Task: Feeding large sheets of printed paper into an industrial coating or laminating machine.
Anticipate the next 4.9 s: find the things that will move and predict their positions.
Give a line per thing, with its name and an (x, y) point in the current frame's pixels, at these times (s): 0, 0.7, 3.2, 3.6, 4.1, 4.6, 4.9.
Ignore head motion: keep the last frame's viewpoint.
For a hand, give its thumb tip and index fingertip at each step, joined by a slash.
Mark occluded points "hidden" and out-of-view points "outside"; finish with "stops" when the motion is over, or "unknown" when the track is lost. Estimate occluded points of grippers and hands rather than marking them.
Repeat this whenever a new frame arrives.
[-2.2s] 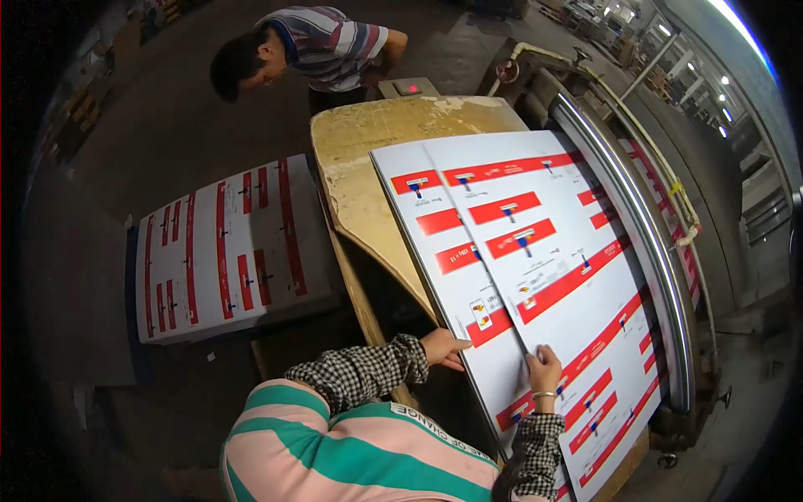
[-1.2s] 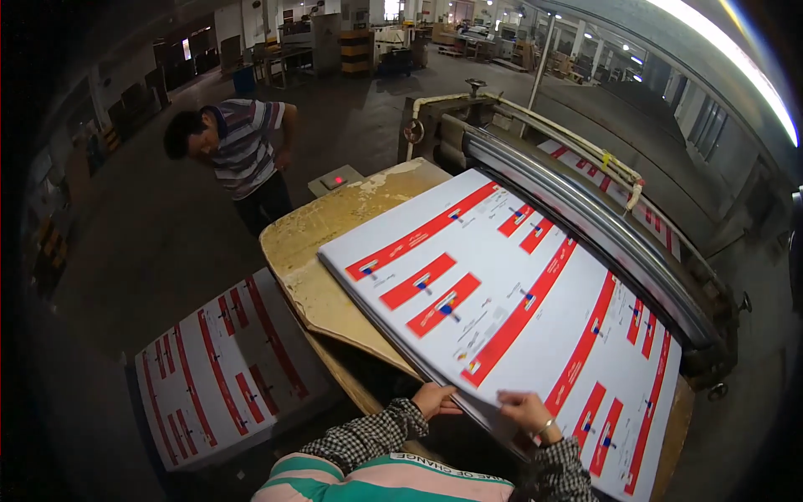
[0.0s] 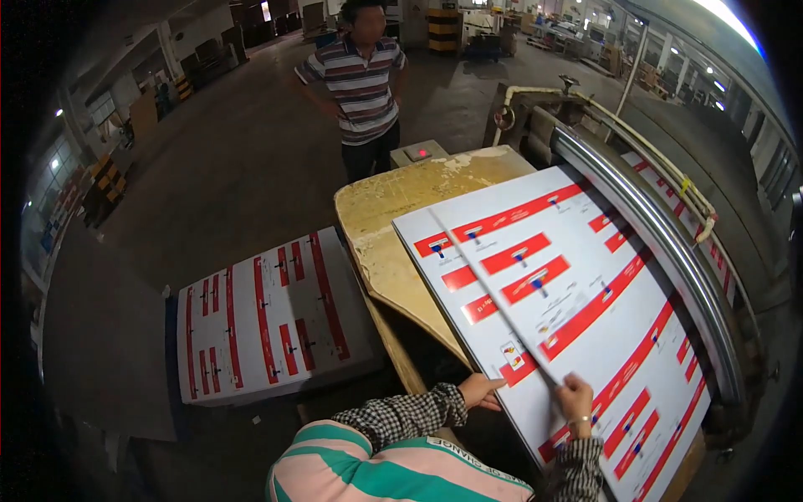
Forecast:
red and white printed sheet: (499, 345) (596, 327) hidden hidden hidden hidden hidden
red and white printed sheet: hidden hidden (623, 333) (632, 304) (666, 279) hidden hidden
red and white printed sheet: hidden hidden hidden (522, 373) (612, 334) (619, 319) (652, 287)
left hand: (505, 381)/(509, 383) (506, 381)/(510, 382) (485, 381)/(486, 379) (498, 383)/(502, 377) (495, 392)/(499, 385) (496, 379)/(497, 380) (497, 385)/(503, 376)
right hand: (561, 389)/(563, 384) (518, 415)/(541, 383) (537, 421)/(537, 413) (557, 386)/(570, 384) (547, 410)/(544, 402) (543, 400)/(547, 392) (509, 414)/(525, 393)

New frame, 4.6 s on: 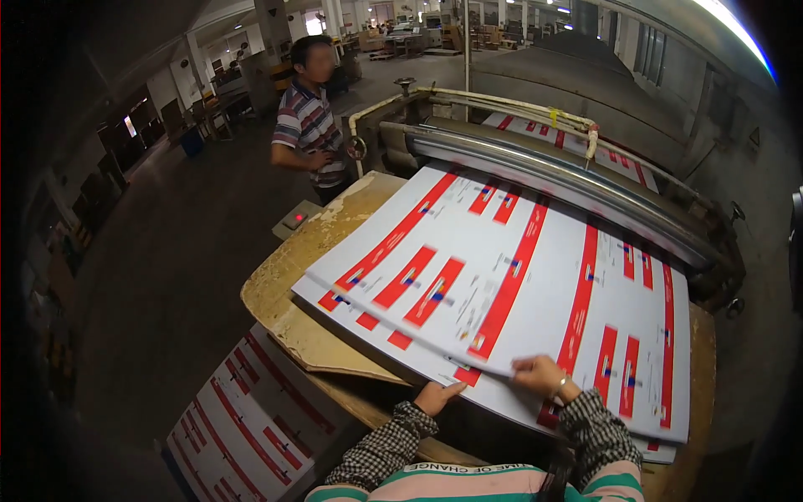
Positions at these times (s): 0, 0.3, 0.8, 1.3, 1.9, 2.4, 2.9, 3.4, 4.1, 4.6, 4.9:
red and white printed sheet: (542, 274) (560, 227) hidden hidden hidden hidden hidden hidden hidden hidden hidden
red and white printed sheet: (483, 389) (483, 389) (539, 291) (553, 251) hidden hidden hidden hidden hidden hidden hidden
red and white printed sheet: hidden hidden hidden (518, 340) (525, 295) (545, 245) hidden hidden hidden hidden hidden
red and white printed sheet: hidden hidden hidden hidden hidden (510, 333) (541, 293) (531, 290) (543, 277) (545, 217) hidden
red and white printed sheet: hidden hidden hidden hidden hidden hidden hidden hidden (489, 381) (515, 298) (506, 292)
left hand: (462, 386)/(464, 385) (464, 391)/(466, 379) (448, 394)/(452, 383) (460, 389)/(461, 375) (453, 397)/(458, 385) (463, 388)/(466, 377) (450, 385)/(454, 380) (475, 398)/(480, 382) (461, 386)/(461, 374) (471, 398)/(473, 391) (451, 392)/(457, 381)
right hand: (515, 380)/(515, 370) (492, 408)/(495, 383) (506, 402)/(502, 391) (492, 416)/(494, 368) (513, 408)/(506, 395) (490, 415)/(495, 368) (494, 405)/(496, 394) (506, 414)/(509, 391) (514, 364)/(522, 361) (513, 400)/(507, 380) (503, 400)/(498, 384)

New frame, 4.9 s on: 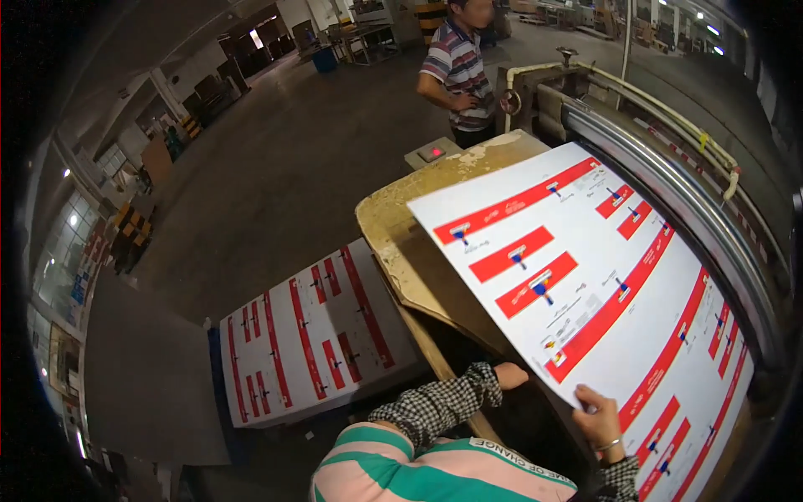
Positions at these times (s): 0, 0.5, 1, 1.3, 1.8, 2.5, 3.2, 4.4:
red and white printed sheet: (634, 301) (660, 299) hidden hidden hidden hidden hidden hidden
red and white printed sheet: hidden (589, 364) (595, 361) (599, 368) (594, 358) (659, 302) hidden hidden
red and white printed sheet: hidden hidden (483, 367) (500, 367) (533, 367) (591, 363) (641, 330) hidden
left hand: (531, 379)/(541, 369) (514, 393)/(523, 380) (475, 406)/(483, 402) (485, 407)/(497, 397) (487, 402)/(494, 397) (488, 401)/(499, 394) (487, 397)/(500, 382) (483, 392)/(493, 387)
right hand: (577, 412)/(580, 393) (519, 423)/(546, 385) (525, 425)/(528, 423) (505, 433)/(512, 433) (512, 435)/(515, 426) (515, 426)/(522, 428) (509, 409)/(532, 383) (487, 419)/(513, 394)

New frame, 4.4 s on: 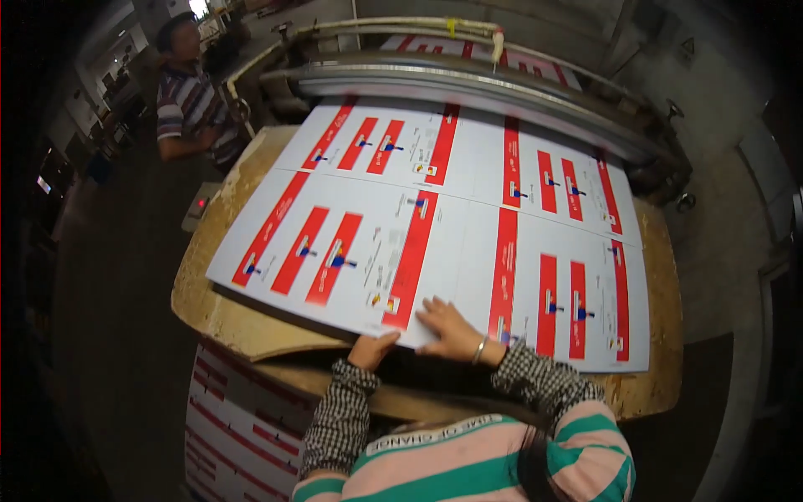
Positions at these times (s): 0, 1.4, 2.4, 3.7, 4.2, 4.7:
red and white printed sheet: hidden hidden hidden (444, 268) (454, 214) (468, 175)
right hand: (421, 351)/(420, 312) (431, 351)/(418, 306) (472, 29)/(516, 19) (436, 311)/(437, 287) (450, 327)/(442, 311) (450, 283)/(460, 269)

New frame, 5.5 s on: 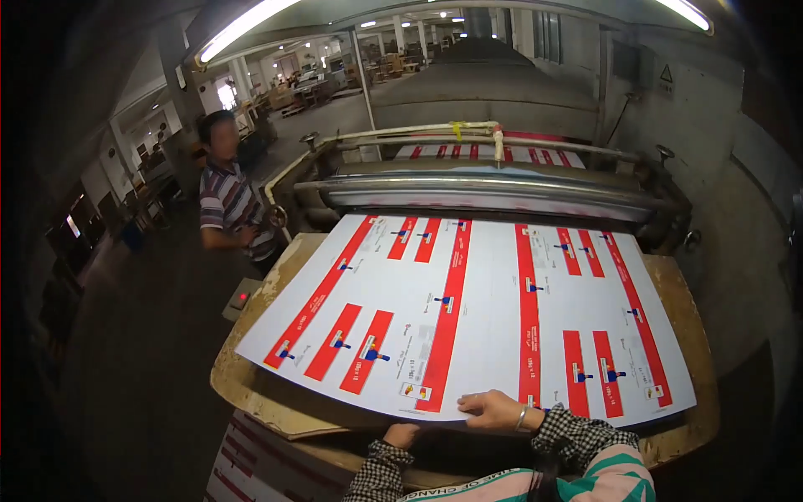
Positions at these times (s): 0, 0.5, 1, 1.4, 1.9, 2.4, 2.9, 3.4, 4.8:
red and white printed sheet: (483, 301) (498, 261) (498, 261) hidden hidden hidden hidden hidden hidden
red and white printed sheet: hidden (487, 352) (498, 305) (495, 301) (480, 297) (454, 294) (480, 266) (507, 289) (487, 321)
left hand: (447, 381)/(451, 369) (439, 419)/(439, 398) (444, 422)/(445, 405) (437, 411)/(443, 402) (455, 431)/(458, 427) (455, 421)/(459, 418) (441, 439)/(445, 435) (449, 426)/(455, 413) (441, 421)/(451, 418)
right hand: (471, 420)/(467, 410) (458, 422)/(456, 381) (471, 427)/(466, 400) (474, 409)/(476, 403) (479, 244)/(496, 236) (434, 223)/(447, 217) (430, 328)/(434, 326) (489, 428)/(468, 404) (490, 411)/(479, 397)

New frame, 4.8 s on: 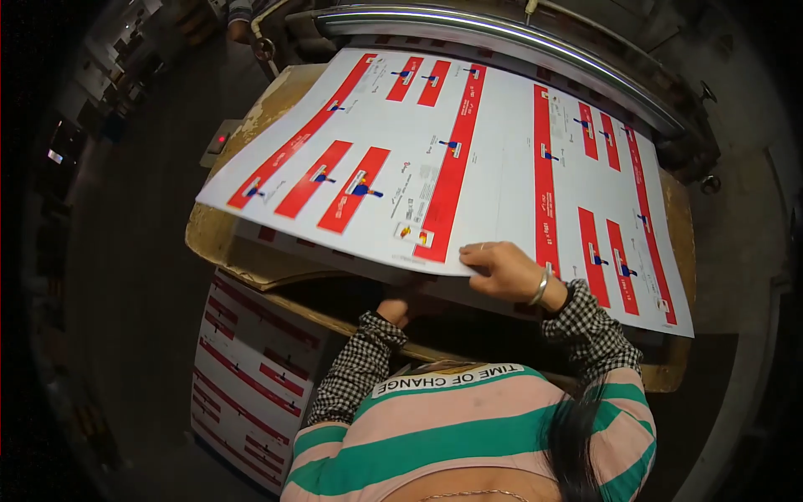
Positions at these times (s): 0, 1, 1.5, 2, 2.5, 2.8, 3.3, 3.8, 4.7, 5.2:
red and white printed sheet: (492, 163) (514, 61) hidden hidden hidden hidden hidden hidden hidden hidden
red and white printed sheet: (376, 270) (496, 166) (495, 141) (503, 90) hidden hidden hidden hidden hidden hidden
batch of printed sheets: (251, 383) (251, 383) (251, 383) (251, 383) (251, 383) (251, 383) (251, 383) (251, 383) (272, 373) (261, 382)
left hand: (422, 279)/(433, 277) (400, 316)/(398, 308) (388, 303)/(385, 298) (386, 308)/(383, 304) (226, 357)/(252, 335) (229, 415)/(239, 406) (342, 446)/(343, 451) (390, 444)/(382, 458) (322, 429)/(341, 434) (310, 434)/(322, 428)
right hand: (478, 275)/(467, 257) (465, 285)/(455, 266) (470, 251)/(469, 230) (429, 268)/(429, 254) (263, 387)/(259, 367) (243, 412)/(250, 407) (324, 370)/(334, 362) (338, 319)/(348, 301) (329, 288)/(348, 281) (347, 258)/(364, 254)

